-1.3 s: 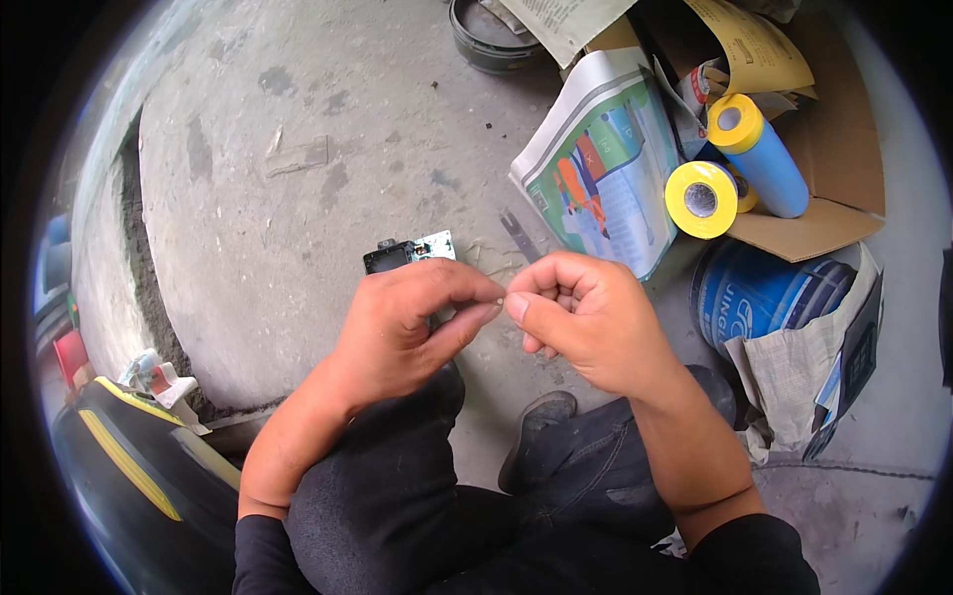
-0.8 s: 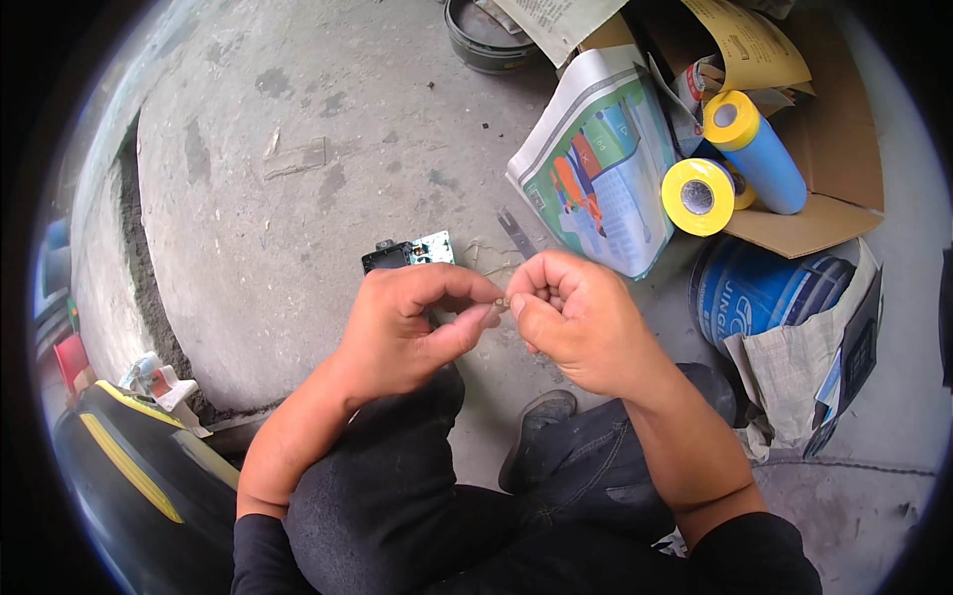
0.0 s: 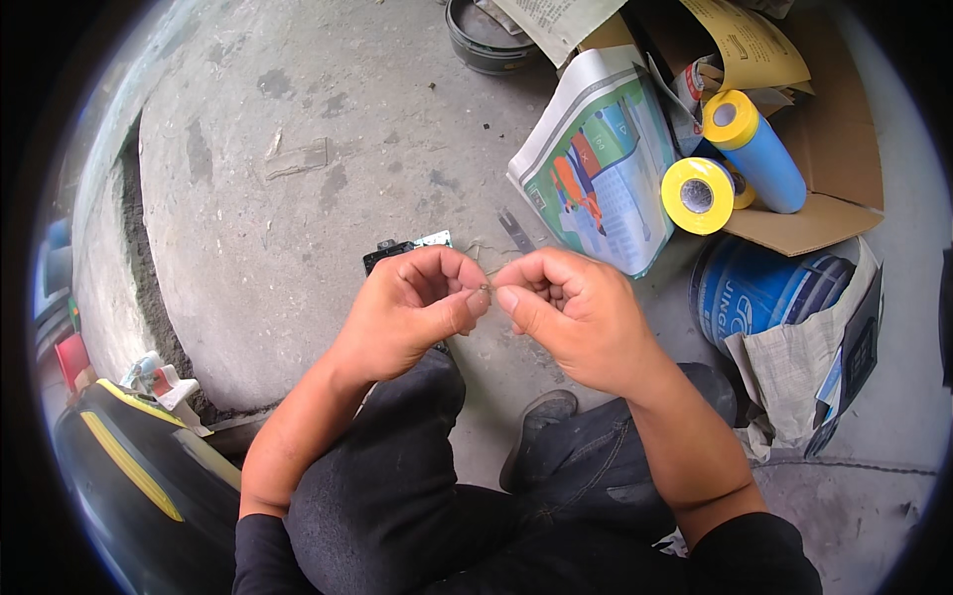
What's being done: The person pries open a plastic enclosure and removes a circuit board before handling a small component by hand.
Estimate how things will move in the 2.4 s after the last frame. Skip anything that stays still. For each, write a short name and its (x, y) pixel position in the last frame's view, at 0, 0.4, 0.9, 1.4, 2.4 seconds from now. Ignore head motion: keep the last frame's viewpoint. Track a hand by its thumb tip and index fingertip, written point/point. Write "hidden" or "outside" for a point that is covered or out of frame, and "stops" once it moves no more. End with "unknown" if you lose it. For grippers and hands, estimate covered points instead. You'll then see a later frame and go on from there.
left hand: (481, 299)/(480, 290) (471, 284)/(474, 284) (473, 302)/(470, 301) (481, 301)/(476, 299) (464, 309)/(470, 298)
right hand: (508, 295)/(504, 292) (500, 300)/(503, 296) (504, 298)/(498, 307) (502, 299)/(491, 307) (502, 300)/(491, 313)

